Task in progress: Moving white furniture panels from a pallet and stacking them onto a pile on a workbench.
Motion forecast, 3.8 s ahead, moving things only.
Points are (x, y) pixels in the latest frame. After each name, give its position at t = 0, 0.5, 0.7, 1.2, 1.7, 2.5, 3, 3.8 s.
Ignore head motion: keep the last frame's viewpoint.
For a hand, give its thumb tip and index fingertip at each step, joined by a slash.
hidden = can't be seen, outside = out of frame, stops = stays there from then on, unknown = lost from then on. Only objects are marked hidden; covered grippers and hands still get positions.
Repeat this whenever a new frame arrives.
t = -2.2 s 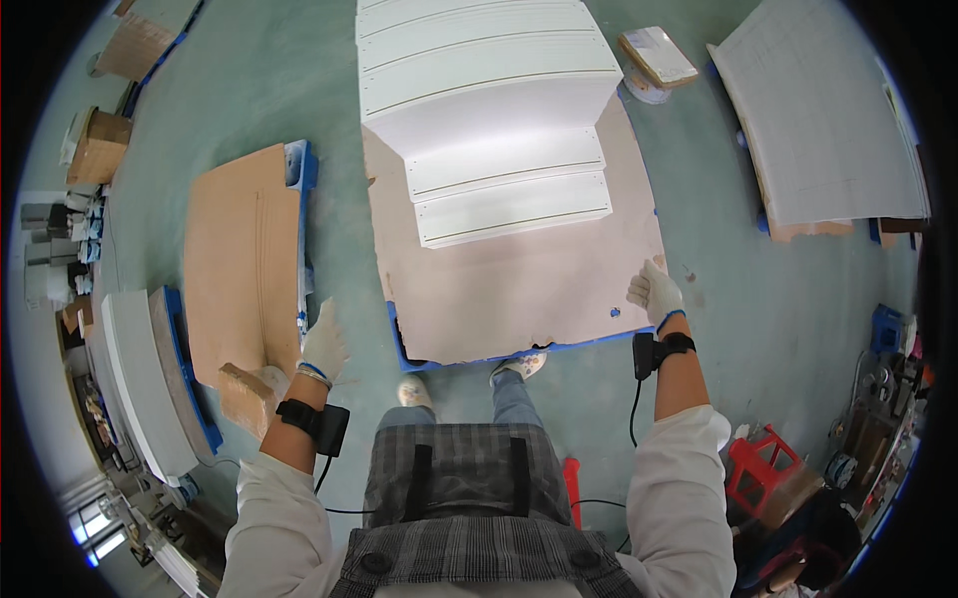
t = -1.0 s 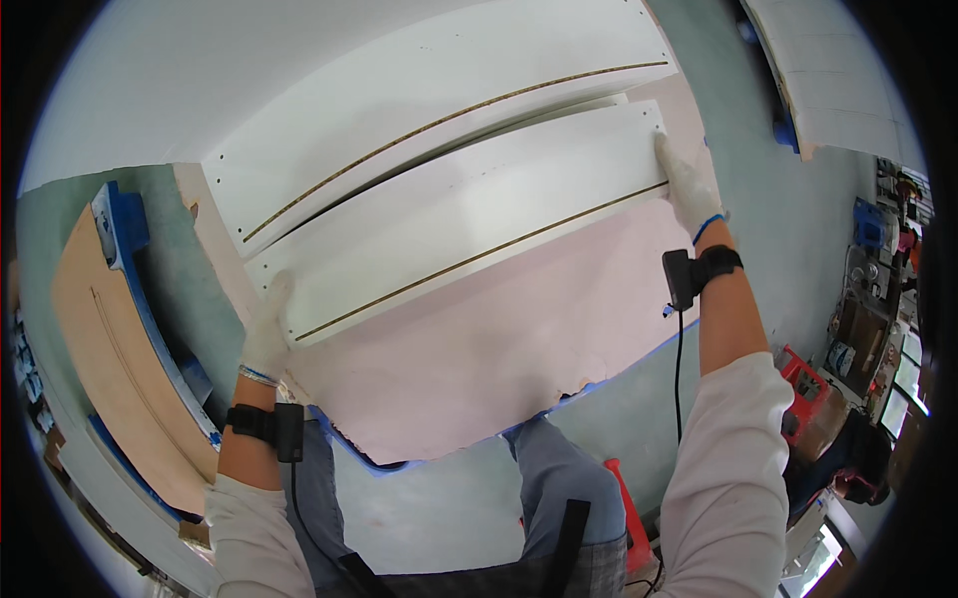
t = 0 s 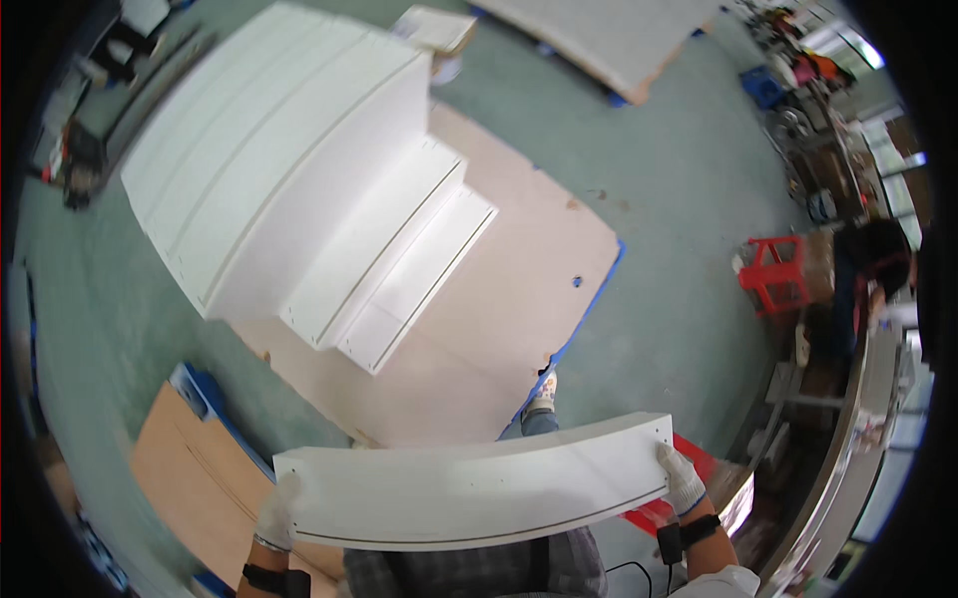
bundle of white grooved panels: (476, 490) (692, 556) (753, 531) (821, 435) (859, 379) (877, 413) (885, 404) (882, 392)
left hand: (288, 476)/(307, 465) (512, 555)/(512, 510) (730, 476)/(698, 454) (853, 345)/(833, 336) (868, 274)/(858, 278) (893, 346)/(890, 351) (895, 355)/(893, 359) (894, 340)/(892, 342)
right hand: (666, 447)/(644, 442) (749, 533)/(734, 521) (764, 549)/(755, 537) (790, 541)/(780, 532) (823, 505)/(812, 495) (845, 504)/(836, 501) (868, 469)/(861, 470) (879, 443)/(873, 443)

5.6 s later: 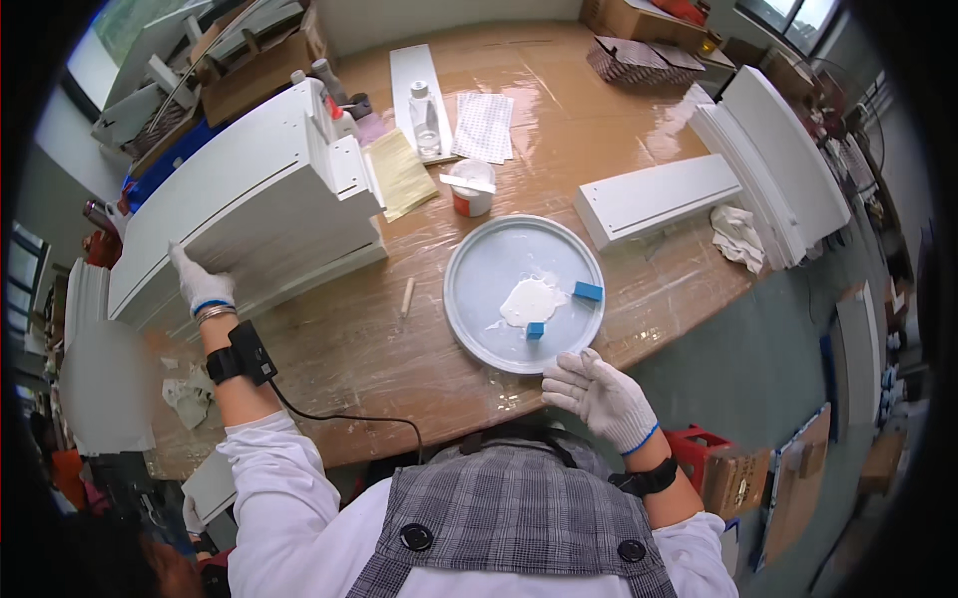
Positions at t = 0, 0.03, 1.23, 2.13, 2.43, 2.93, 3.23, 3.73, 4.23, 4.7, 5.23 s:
left hand: (174, 240)/(191, 243) (180, 240)/(195, 245) (806, 502)/(792, 507) (784, 581)/(772, 579) (781, 581)/(774, 580) (732, 577)/(734, 564) (718, 568)/(719, 557) (712, 576)/(711, 568) (730, 576)/(728, 569) (732, 592)/(727, 587) (729, 594)/(727, 590)
right hand: (589, 356)/(564, 361) (595, 361)/(571, 365) outside outside outside outside outside outside outside outside outside

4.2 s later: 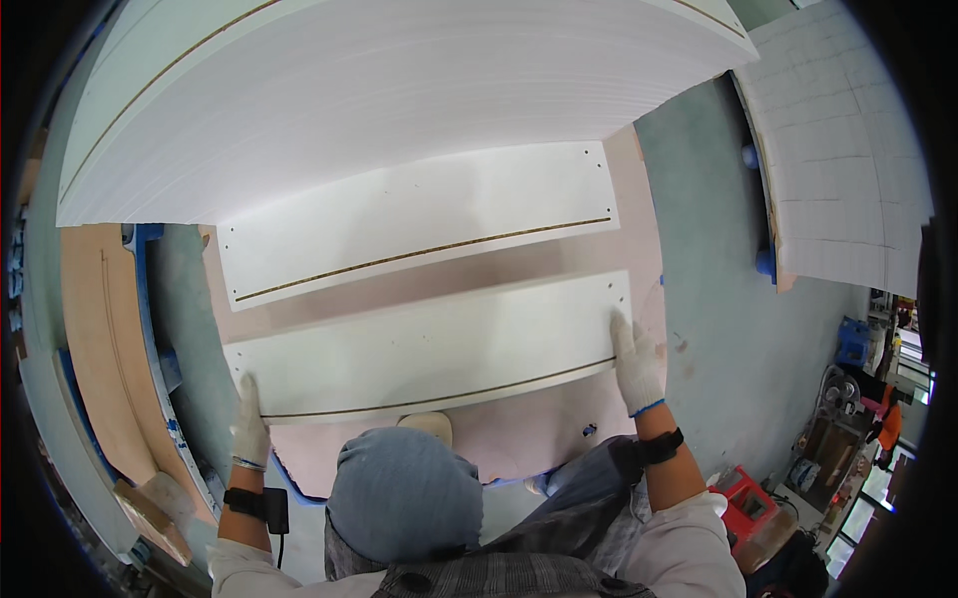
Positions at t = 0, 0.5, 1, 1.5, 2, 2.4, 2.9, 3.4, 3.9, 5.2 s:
bundle of white grooved panels: (434, 351) (426, 250) (415, 219) (427, 256) (483, 344) (718, 530) outside outside outside outside
left hand: (249, 373)/(256, 364) (212, 310)/(234, 301) (213, 262)/(221, 248) (197, 269)/(219, 258) (180, 355)/(198, 327) outside/(450, 527) unknown
right hand: (619, 307)/(611, 317) (636, 227)/(619, 235) (614, 179)/(611, 202) (608, 220)/(576, 234) (660, 321)/(623, 312) (762, 511)/(744, 496) outside outside unknown

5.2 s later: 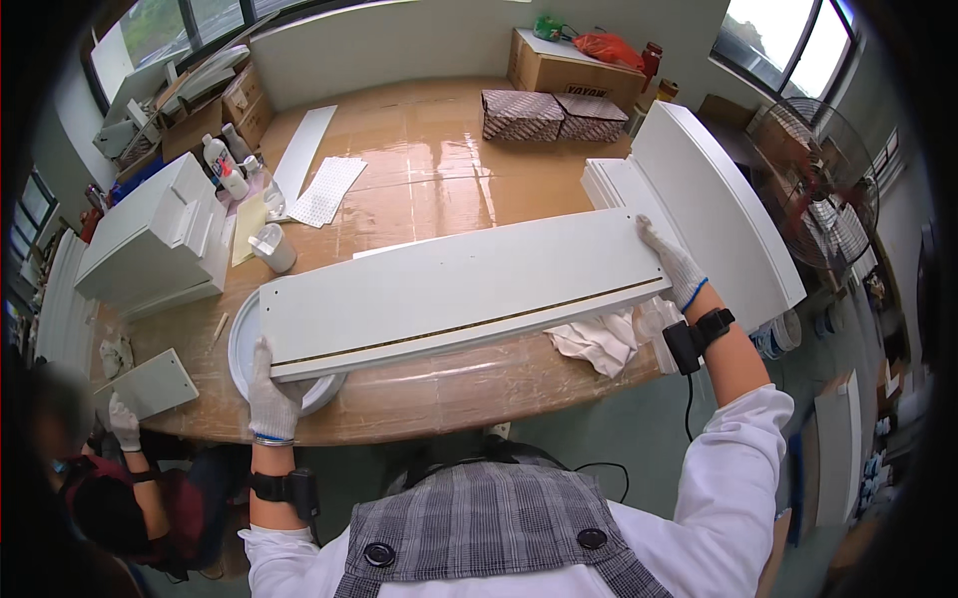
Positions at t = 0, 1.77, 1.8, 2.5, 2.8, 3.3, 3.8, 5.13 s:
bundle of white grooved panels: (467, 292) (456, 197) (456, 197) (456, 197) (456, 197) (456, 197) (456, 197) hidden
short stack of white panels: (481, 288) (481, 288) (481, 288) (469, 263) (462, 246) (463, 242) (463, 242) hidden
white cloth rag: (596, 341) (570, 351) (568, 351) (567, 362) (567, 362) (563, 367) (564, 360) hidden
small metal blade: hidden (423, 307) (423, 307) (423, 307) (423, 307) (463, 353) (454, 365) hidden
left hand: (257, 341)/(279, 326) (407, 340)/(403, 345) (399, 335)/(397, 339) (364, 290)/(368, 286) (370, 272)/(374, 274) (465, 364)/(463, 354) (379, 372)/(355, 361) outside
right hand: (642, 221)/(628, 230) (555, 370)/(552, 336) (559, 356)/(562, 324) (581, 254)/(571, 250) (570, 241)/(562, 242) (568, 385)/(561, 342) (571, 381)/(558, 339) outside

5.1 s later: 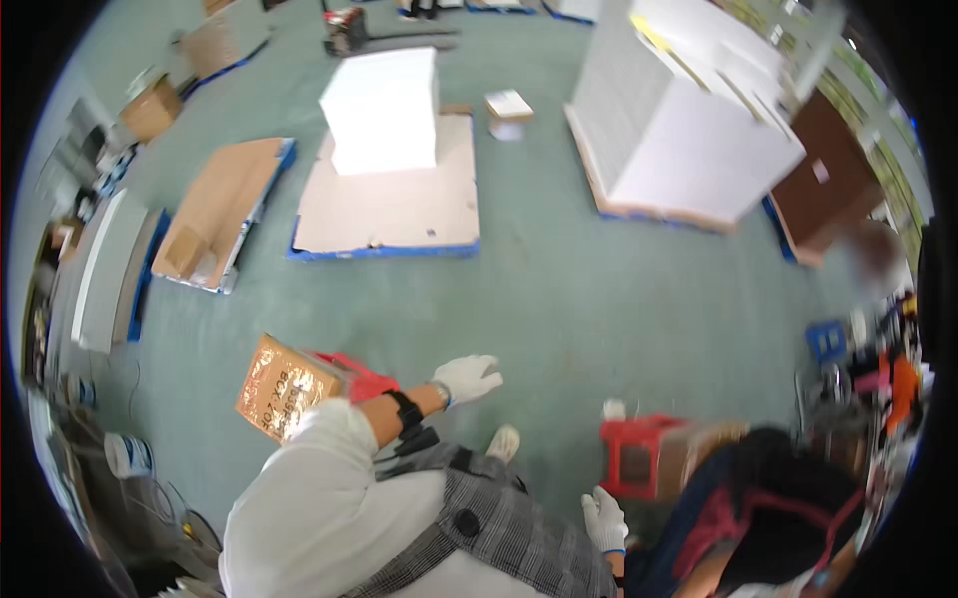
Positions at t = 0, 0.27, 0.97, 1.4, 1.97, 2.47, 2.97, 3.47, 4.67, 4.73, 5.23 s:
bundle of white grooved panels: (383, 158) (383, 158) (383, 158) (383, 158) (383, 158) (388, 160) (377, 170) (375, 177) (480, 152) (479, 160) (446, 422)
left hand: (500, 386)/(492, 377) (433, 323)/(425, 321) (335, 191)/(333, 204) (313, 149)/(308, 163) (329, 151)/(317, 158) (341, 158)/(334, 168) (329, 160)/(329, 168) (322, 168)/(326, 173) (494, 48)/(506, 65) (523, 61)/(534, 80) (671, 340)/(655, 368)
right hand: (583, 498)/(593, 493) (594, 376)/(605, 380) (536, 257)/(542, 273) (481, 165)/(489, 178) (437, 141)/(439, 150) (439, 152)/(446, 165) (425, 165)/(430, 181) (423, 171)/(425, 184) (444, 308)/(457, 317) (397, 340)/(416, 345) (244, 452)/(271, 459)

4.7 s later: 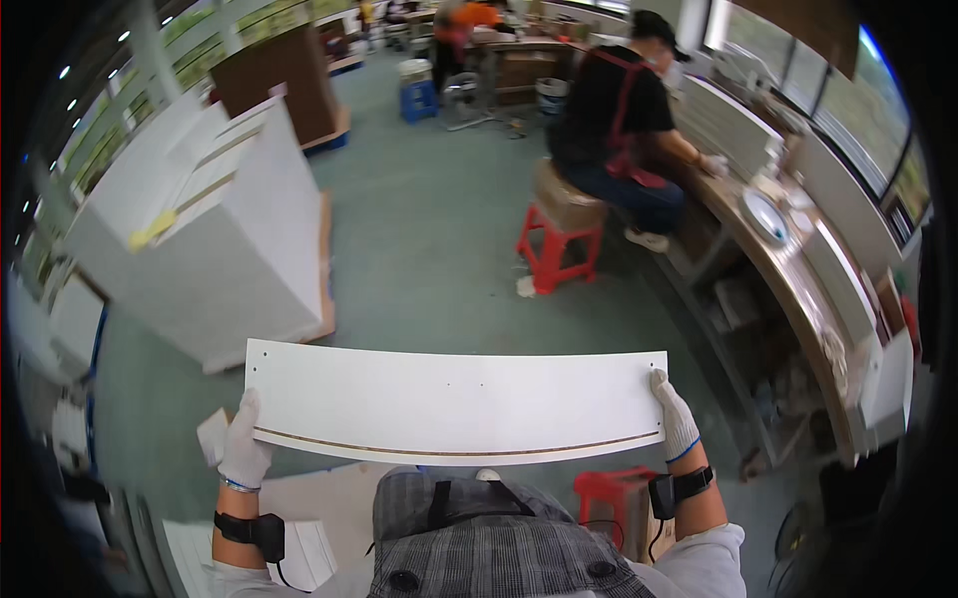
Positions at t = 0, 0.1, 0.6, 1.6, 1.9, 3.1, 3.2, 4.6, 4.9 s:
bundle of white grooved panels: (457, 404) (480, 397) (703, 327) (848, 270) (855, 262) (849, 264) (849, 262) hidden hidden
left hand: (231, 419)/(251, 406) (261, 372)/(284, 362) (599, 201)/(601, 217) (799, 195)/(797, 205) (815, 201)/(812, 209) (823, 220)/(813, 225) (823, 222)/(815, 225) (491, 165)/(477, 208) (307, 489)/(324, 467)
right hand: (636, 371)/(620, 371) (677, 388)/(659, 386) (780, 446)/(764, 440) (888, 344)/(880, 348) (892, 319)/(884, 327) (884, 325)/(876, 339) (884, 324)/(876, 338) (736, 404)/(731, 396) (712, 407)/(706, 400)

